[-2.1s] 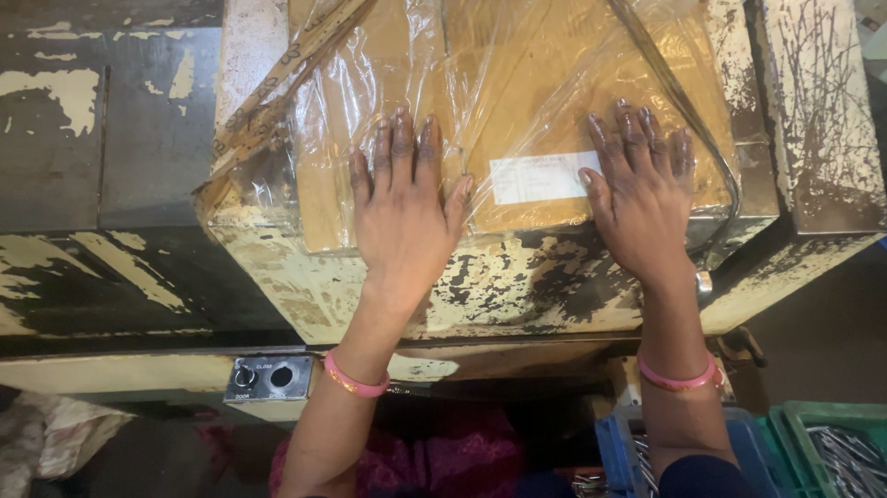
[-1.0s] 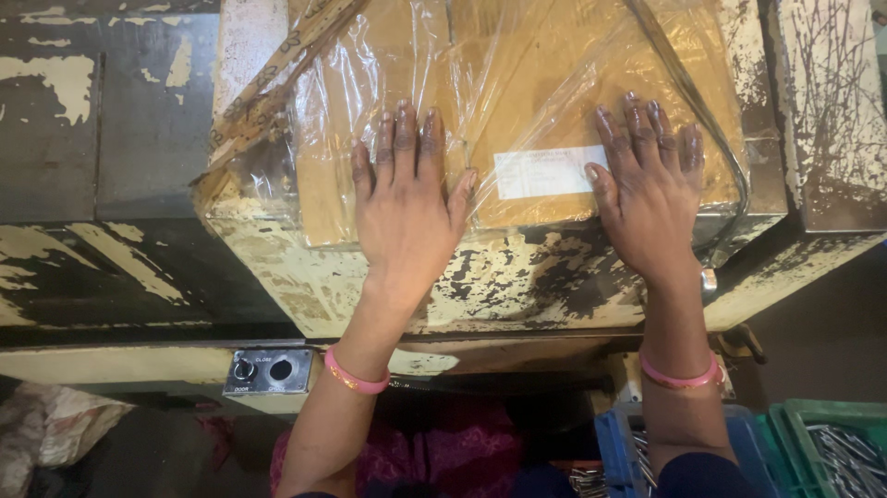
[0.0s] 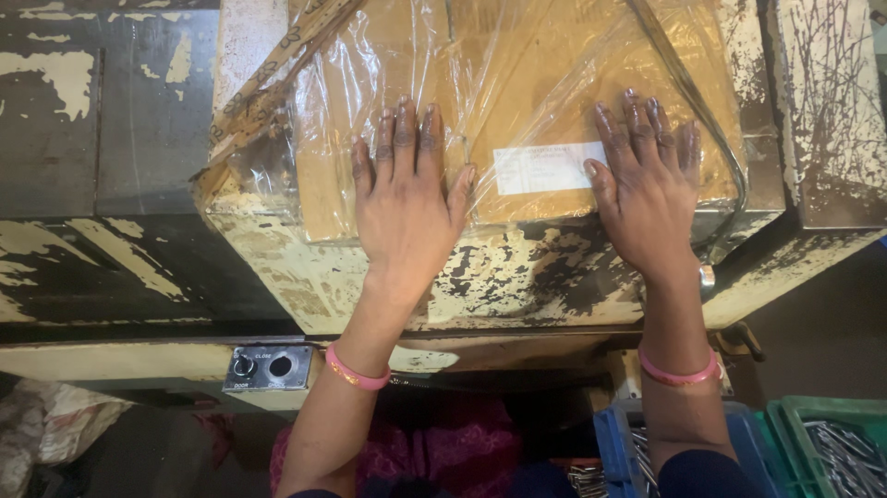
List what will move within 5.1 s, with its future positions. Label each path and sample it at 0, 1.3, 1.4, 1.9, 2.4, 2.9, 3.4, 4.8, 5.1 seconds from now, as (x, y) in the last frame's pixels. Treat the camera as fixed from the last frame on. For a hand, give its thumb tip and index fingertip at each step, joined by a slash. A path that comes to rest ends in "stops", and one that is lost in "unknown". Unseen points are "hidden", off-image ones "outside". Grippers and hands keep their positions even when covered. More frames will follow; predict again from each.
sliding machine door with plastic-wrapped cardboard top: (502, 148) (502, 148) (502, 148) (502, 148) (502, 148) (476, 253) (319, 216) (297, 156) (304, 154)
small steel pin: hidden hidden hidden hidden hidden (715, 409) (653, 321) (516, 92) (518, 88)
left hand: (467, 169)/(425, 108) (477, 261)/(460, 226) (537, 282)/(512, 232) (692, 333)/(684, 292) unknown
right hand: (593, 159)/(600, 108) (584, 257)/(599, 251) (625, 310)/(644, 283) (690, 456)/(705, 444) (705, 443)/(704, 432) (692, 398)/(689, 390) (629, 315)/(625, 312) (523, 91)/(504, 95) (515, 76)/(494, 88)

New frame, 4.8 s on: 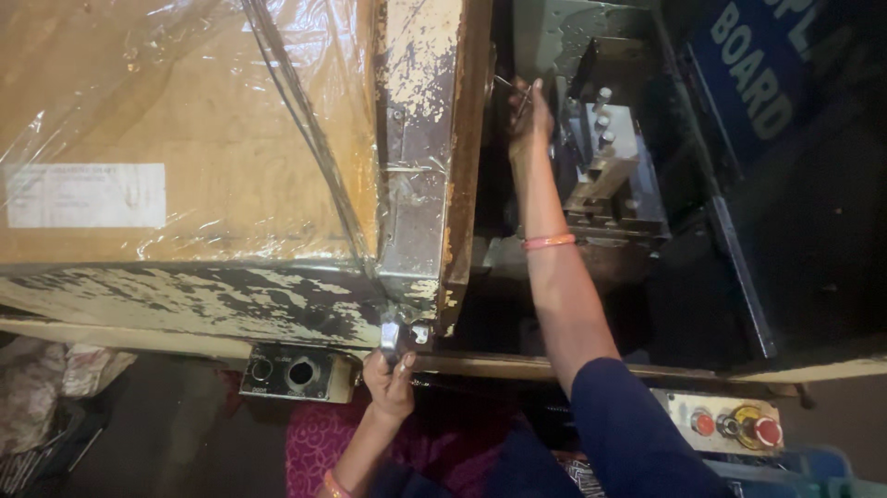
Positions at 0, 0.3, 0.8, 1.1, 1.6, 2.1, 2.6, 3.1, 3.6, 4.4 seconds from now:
sliding machine door with plastic-wrapped cardboard top: (152, 173) (153, 174) (144, 205) (144, 205) (144, 205) (144, 205) (144, 205) (134, 187) (157, 164) (308, 236)
small steel pin: (506, 83) (511, 78) hidden hidden hidden hidden (507, 71) (525, 106) (525, 106) hidden
small steel pin: hidden hidden hidden hidden hidden hidden hidden hidden (572, 242) (649, 372)
black rotary switch knob: (261, 369) (261, 369) (261, 369) (258, 388) (253, 389) (255, 386) (256, 374) (159, 389) stops
left hand: (409, 351)/(408, 353) (410, 354)/(409, 356) (361, 376)/(349, 357) (255, 353)/(246, 369) (256, 382)/(253, 377) (262, 373)/(260, 383) (258, 367)/(246, 373) (384, 354)/(386, 334) (409, 319)/(391, 298) (576, 391)/(569, 320)
right hand: (542, 75)/(519, 79) (533, 55)/(509, 69) (548, 71)/(533, 76) unknown

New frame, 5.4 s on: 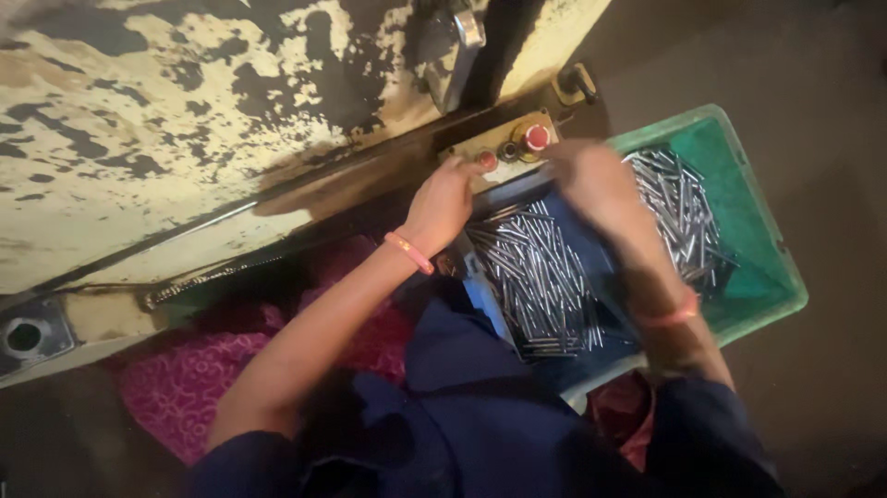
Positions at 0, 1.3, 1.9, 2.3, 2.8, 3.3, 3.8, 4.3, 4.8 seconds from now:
left hand: (464, 184)/(480, 170) outside outside outside outside outside outside outside outside
right hand: (556, 166)/(544, 157) outside outside outside outside outside outside outside outside

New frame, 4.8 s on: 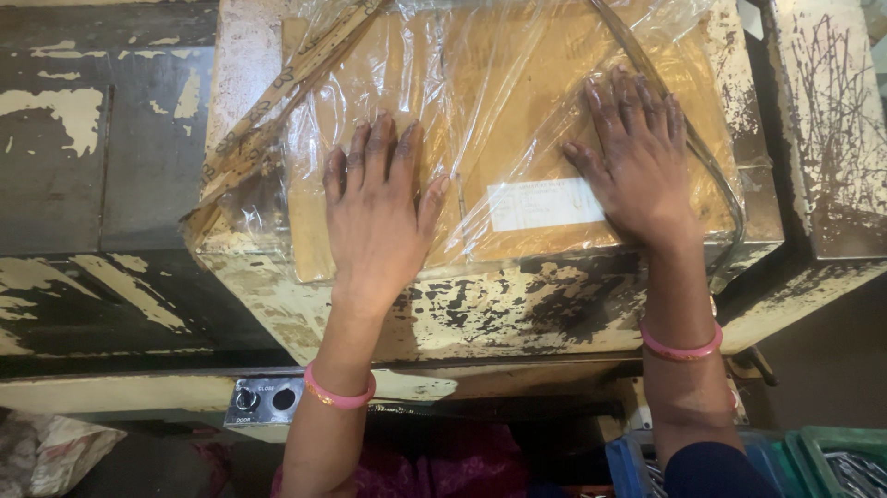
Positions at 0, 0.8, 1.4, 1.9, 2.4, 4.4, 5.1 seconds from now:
left hand: (442, 179)/(408, 124) (441, 179)/(406, 123) (440, 179)/(406, 122) (440, 177)/(406, 123) (440, 177)/(406, 122) (536, 313)/(523, 274) unknown
right hand: (568, 142)/(596, 78) (568, 142)/(594, 79) (567, 141)/(592, 78) (566, 139)/(593, 76) (566, 141)/(593, 79) (664, 379)/(665, 364) (694, 463)/(689, 453)

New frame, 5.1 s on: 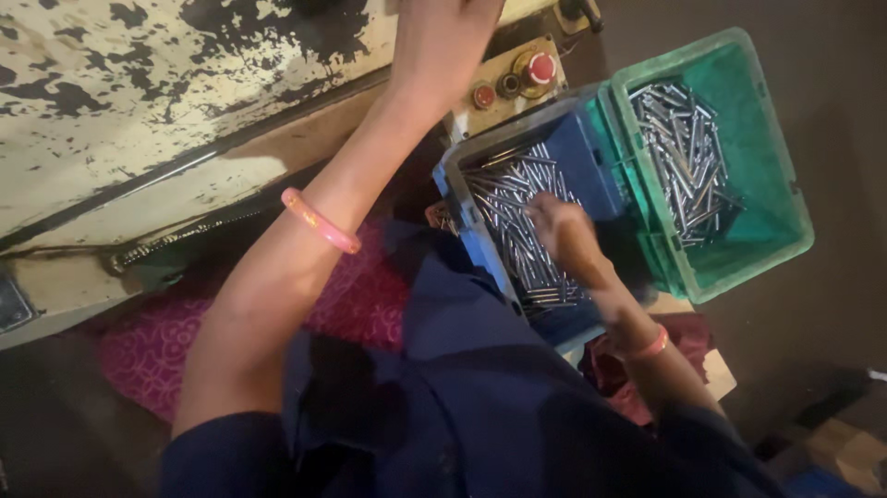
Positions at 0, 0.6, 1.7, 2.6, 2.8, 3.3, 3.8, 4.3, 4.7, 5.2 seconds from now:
sliding machine door with plastic-wrapped cardboard top: (180, 69) (169, 44) outside outside outside outside outside stops
small steel pin: hidden (541, 189) outside hidden hidden hidden hidden hidden hidden hidden
black rotary switch knob: (80, 305) (80, 305) (80, 305) (80, 305) (80, 305) (80, 305) (80, 305) (137, 283) (124, 330) (109, 312)
right hand: (532, 212)/(529, 204) (537, 189)/(540, 182) outside outside outside outside outside outside outside outside

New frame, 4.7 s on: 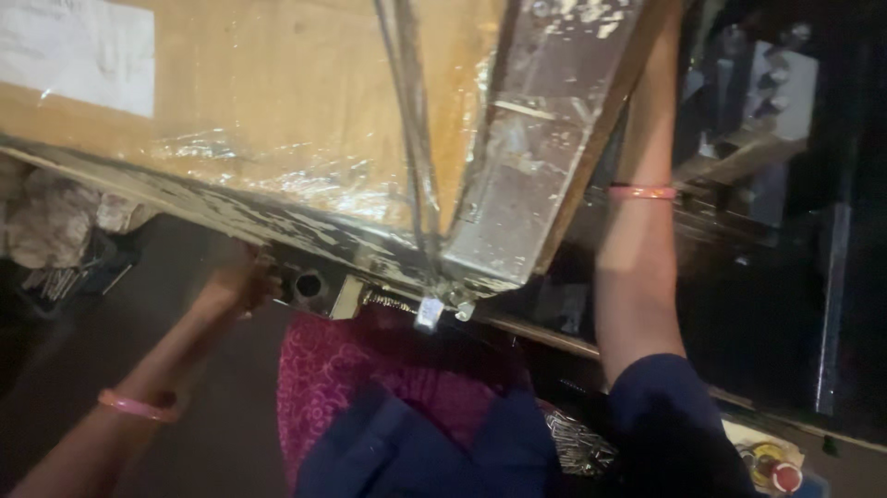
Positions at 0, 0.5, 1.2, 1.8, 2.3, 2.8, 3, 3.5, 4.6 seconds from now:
sliding machine door with plastic-wrapped cardboard top: (180, 83) (180, 83) (180, 83) (163, 53) (363, 147) (458, 233) (462, 236) (540, 66) (540, 66)
small steel pin: hidden hidden hidden (643, 202) (671, 372) hidden hidden hidden hidden
black rotary switch knob: (272, 279) (273, 271) (217, 241) stops
left hand: (266, 261)/(273, 275) (280, 270)/(264, 264) (404, 282)/(401, 272) (453, 279)/(438, 238) (495, 303)/(467, 235) (687, 418)/(707, 333) (712, 432)/(728, 344) (671, 445)/(709, 382) (559, 47)/outside
right hand: outside outside (633, 82)/(608, 72) (641, 194)/(641, 170) (666, 375)/(658, 353) (669, 423)/(670, 402) (657, 417)/(659, 390) outside (792, 54)/outside

